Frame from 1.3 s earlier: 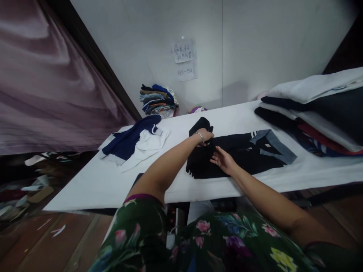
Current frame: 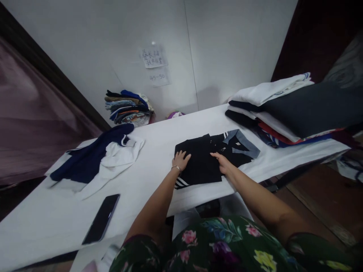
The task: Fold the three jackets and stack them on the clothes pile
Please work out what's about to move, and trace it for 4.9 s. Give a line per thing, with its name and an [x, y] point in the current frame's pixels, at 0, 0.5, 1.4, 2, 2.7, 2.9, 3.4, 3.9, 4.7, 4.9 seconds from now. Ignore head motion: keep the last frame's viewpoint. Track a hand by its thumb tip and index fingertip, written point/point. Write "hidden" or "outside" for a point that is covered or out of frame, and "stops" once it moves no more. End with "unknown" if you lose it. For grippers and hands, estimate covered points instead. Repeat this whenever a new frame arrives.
black jacket with white stripes: [209, 159] [212, 154] [221, 154] [219, 155] [221, 156] [220, 155] [220, 154] [218, 151] stops
left hand: [189, 155]/[185, 152] [186, 155]/[182, 151] [200, 164]/[195, 154] [213, 157]/[205, 150] [212, 157]/[205, 150] [212, 157]/[205, 149] [212, 156]/[205, 149] [212, 155]/[205, 148] [208, 176]/[209, 167] [205, 177]/[210, 169]
right hand: [210, 154]/[210, 152] [225, 142]/[223, 137] [243, 140]/[242, 135] [223, 145]/[224, 139] [204, 147]/[203, 141] [207, 141]/[206, 136] [228, 134]/[230, 130] [243, 149]/[240, 145] [262, 153]/[258, 152] [262, 155]/[259, 154]

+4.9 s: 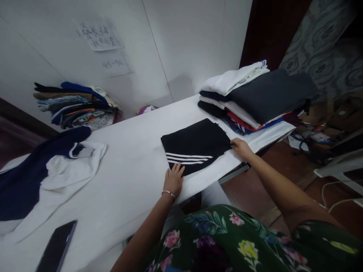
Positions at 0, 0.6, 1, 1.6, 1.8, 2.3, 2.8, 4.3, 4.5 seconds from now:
black jacket with white stripes: [194, 146] [193, 147] [193, 147] [195, 149] [196, 148] [175, 156] [175, 160] [168, 159] [166, 163]
left hand: [180, 177]/[184, 167] [182, 173]/[182, 173] [182, 174]/[180, 177] [168, 156]/[165, 154] [168, 149]/[164, 151] [151, 152]/[151, 152] [156, 152]/[147, 147] [147, 162]/[149, 161] unknown
right hand: [232, 144]/[229, 144] [228, 143]/[230, 146] [223, 140]/[226, 143] [199, 147]/[198, 138] [199, 150]/[199, 141] [186, 152]/[187, 143] [175, 149]/[176, 140] unknown

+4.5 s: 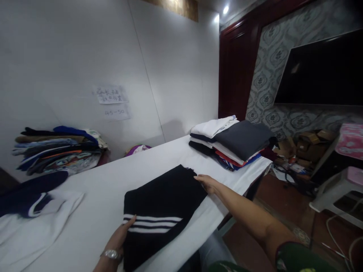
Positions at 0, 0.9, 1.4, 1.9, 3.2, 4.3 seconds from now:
black jacket with white stripes: [161, 209] [165, 213] [166, 212] [175, 205] [187, 194] [182, 201]
right hand: [194, 177]/[193, 177] [187, 178]/[188, 178] [185, 179]/[183, 171] [197, 168]/[192, 157] [203, 173]/[202, 164] [188, 175]/[188, 169]

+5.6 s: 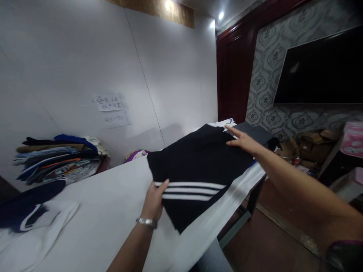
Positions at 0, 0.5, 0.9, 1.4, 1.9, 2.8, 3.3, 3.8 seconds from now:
black jacket with white stripes: [197, 168] [227, 145] [239, 135] [241, 135] [238, 135] hidden hidden [235, 138]
left hand: [168, 180]/[166, 177] [217, 150]/[212, 150] [201, 188]/[200, 188] [193, 201]/[194, 199] [193, 200]/[195, 199] [127, 239]/[126, 234] [126, 241]/[125, 232] [124, 236]/[124, 229]

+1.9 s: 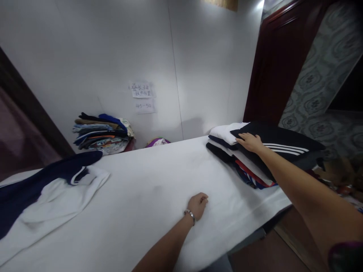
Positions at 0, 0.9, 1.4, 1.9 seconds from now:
left hand: [207, 200]/[208, 200] [142, 217]/[141, 211] [141, 218]/[141, 209] [139, 212]/[140, 206]

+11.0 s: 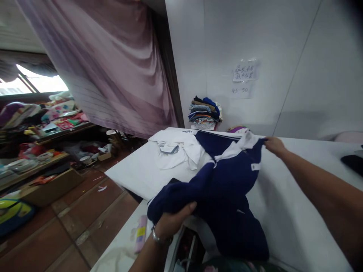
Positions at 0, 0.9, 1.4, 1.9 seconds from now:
navy zip jacket with white trim: [221, 189] [252, 177] [268, 171] [261, 173]

